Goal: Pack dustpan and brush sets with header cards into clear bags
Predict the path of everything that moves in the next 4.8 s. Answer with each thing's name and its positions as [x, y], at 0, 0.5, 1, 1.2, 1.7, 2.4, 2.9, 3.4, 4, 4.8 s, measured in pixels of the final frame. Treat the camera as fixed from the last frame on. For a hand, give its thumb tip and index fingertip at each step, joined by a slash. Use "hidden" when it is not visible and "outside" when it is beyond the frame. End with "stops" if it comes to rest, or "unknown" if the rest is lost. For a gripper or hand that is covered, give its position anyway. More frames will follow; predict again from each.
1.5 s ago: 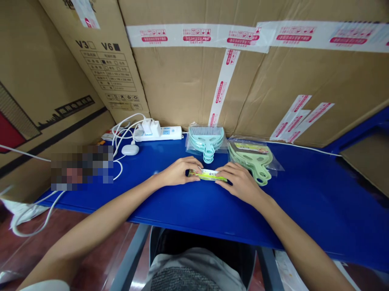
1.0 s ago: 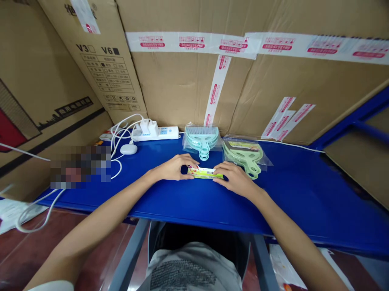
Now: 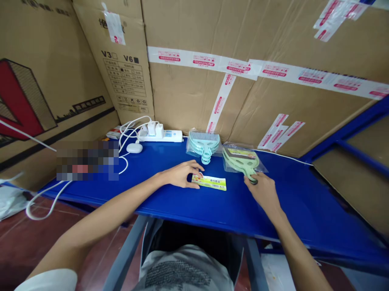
yellow-green header card pair: [240, 152] [224, 149] [204, 146] [203, 149] [203, 153] [204, 160] [204, 161] [201, 164] [202, 163] [204, 192]
pair of green dustpan and brush sets: [242, 160] [233, 159] [222, 157] [221, 160] [219, 164] [219, 169] [220, 170] [229, 165] [231, 167] [206, 136]
pair of clear plastic bags: [242, 158] [232, 158] [219, 157] [219, 160] [218, 165] [218, 171] [219, 171] [228, 165] [231, 168] [205, 134]
left hand: [199, 187]/[203, 180] [197, 160]/[201, 149] [195, 159]/[194, 158] [194, 160]/[194, 158] [197, 164]/[196, 163] [199, 171]/[200, 170] [199, 171]/[198, 172] [198, 164]/[201, 166] [198, 166]/[200, 169] [200, 191]/[211, 169]

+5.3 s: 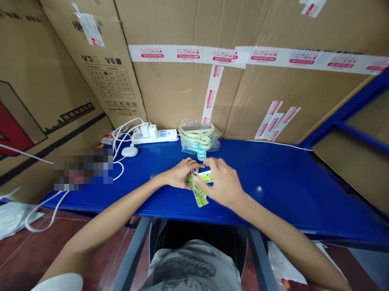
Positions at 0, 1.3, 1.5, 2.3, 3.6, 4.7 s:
yellow-green header card stack: [205, 176] [203, 165] [203, 165] [202, 170] [250, 185] [249, 181]
yellow-green header card pair: [198, 192] [202, 166] [201, 166] [201, 171] [250, 185] [249, 181]
left hand: [192, 189]/[205, 170] [192, 168]/[195, 161] [193, 166]/[196, 159] [199, 169]/[197, 169] [187, 154]/[191, 151] [184, 147]/[190, 147]
right hand: [197, 175]/[203, 163] [214, 168]/[208, 164] [216, 166]/[207, 161] [207, 173]/[205, 171] [235, 162]/[240, 161] [216, 144]/[211, 147]

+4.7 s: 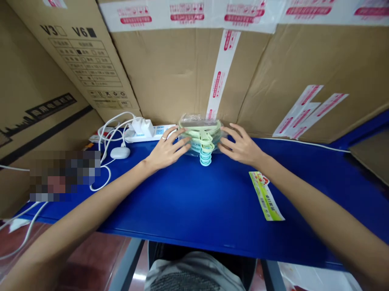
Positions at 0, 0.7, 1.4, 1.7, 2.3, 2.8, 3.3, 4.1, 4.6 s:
pair of green dustpan and brush sets: [201, 132] [200, 128] [203, 122] [203, 126] [203, 130] [203, 124] [202, 131] [198, 138] [198, 138]
pair of clear plastic bags: [199, 128] [199, 124] [203, 122] [203, 127] [203, 131] [202, 124] [206, 126] [247, 140] [261, 147]
left hand: [184, 148]/[191, 148] [184, 148]/[191, 145] [182, 132]/[189, 132] [182, 137]/[189, 137] [188, 142]/[191, 140] [178, 128]/[190, 133] [182, 109]/[187, 113] [217, 93]/[229, 64] [183, 145]/[189, 137]
right hand: [225, 145]/[219, 148] [219, 144]/[219, 146] [224, 129]/[223, 133] [220, 136]/[221, 134] [219, 142]/[219, 141] [227, 127]/[224, 130] [249, 116]/[240, 122] [263, 125]/[262, 121] [284, 154]/[277, 152]

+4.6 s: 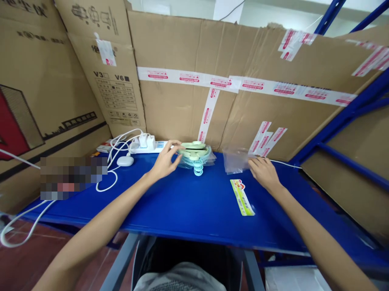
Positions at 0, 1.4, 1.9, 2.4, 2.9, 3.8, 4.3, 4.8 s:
pair of green dustpan and brush sets: [194, 148] [194, 148] [194, 148] [194, 148] [188, 146] [188, 146] [201, 132] [245, 159]
pair of clear plastic bags: [237, 161] [253, 159] [184, 171] [149, 181] [146, 171] [147, 165] [140, 169] [140, 169]
left hand: [181, 154]/[186, 149] [166, 159]/[169, 159] unknown
right hand: [252, 166]/[248, 164] [265, 157]/[264, 157] [209, 151]/[197, 144] [149, 162]/[144, 158] [174, 151]/[169, 149] [188, 149]/[191, 143] [211, 133]/[217, 138] [255, 172]/[258, 173]

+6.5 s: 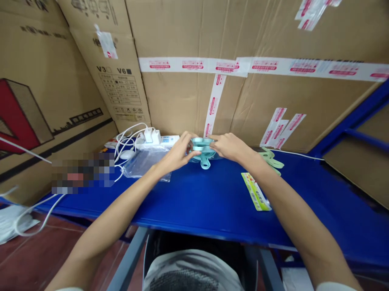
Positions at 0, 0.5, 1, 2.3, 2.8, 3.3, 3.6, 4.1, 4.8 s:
pair of blue dustpan and brush sets: [202, 146] [202, 142] [208, 137] [206, 151] [206, 151] [205, 148] [206, 151] [251, 136] [252, 149]
pair of clear plastic bags: [202, 145] [204, 142] [211, 129] [151, 164] [150, 163] stops
left hand: [200, 152]/[197, 141] [189, 140]/[188, 138] [195, 117]/[192, 110] [143, 183]/[151, 168] [147, 183]/[153, 165] [188, 160]/[191, 160] [200, 167]/[200, 169] [200, 170]/[200, 172] [201, 175]/[209, 171]
right hand: [213, 149]/[212, 153] [216, 140]/[214, 143] [223, 116]/[220, 117] [175, 160]/[169, 160] [168, 171]/[169, 164] [210, 168]/[212, 161] [213, 162]/[218, 163] [265, 146]/[273, 153] [264, 151]/[273, 148]

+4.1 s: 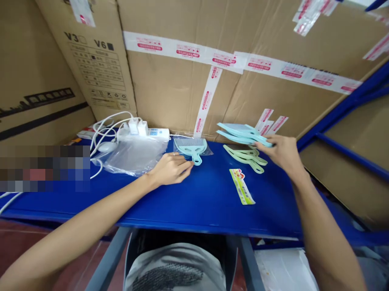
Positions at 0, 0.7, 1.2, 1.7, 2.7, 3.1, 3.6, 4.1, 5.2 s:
pair of clear plastic bags: [135, 156] [135, 156] [135, 156] [135, 156] [135, 156] [135, 156] [135, 156] [144, 162] [152, 143]
pair of blue dustpan and brush sets: [243, 133] [243, 146] [241, 150] stops
pair of clear plastic bags: [136, 154] [136, 154] [136, 154] [136, 154] [136, 154] [136, 154] [136, 154] [145, 161] [148, 143]
blue dustpan and brush set: [192, 149] [192, 149] [192, 150] [197, 143] [202, 158] stops
clear plastic bag: [192, 146] [192, 146] [191, 148] [198, 142] [211, 132] [169, 109] [140, 153] [144, 156] [156, 138]
left hand: [190, 165]/[191, 167] [191, 170]/[198, 166] [181, 156]/[183, 156] [182, 131]/[193, 134] [186, 102]/[195, 101] [167, 136]/[166, 71] [129, 153]/[132, 148] [139, 161]/[138, 154] [151, 145]/[145, 130]
right hand: [254, 143]/[260, 151] [252, 148]/[259, 145] [213, 151]/[213, 153] [216, 145]/[214, 144] [239, 110]/[237, 111] [205, 85]/[207, 94] [163, 143]/[162, 137] [150, 151]/[155, 147] [171, 144]/[177, 128]

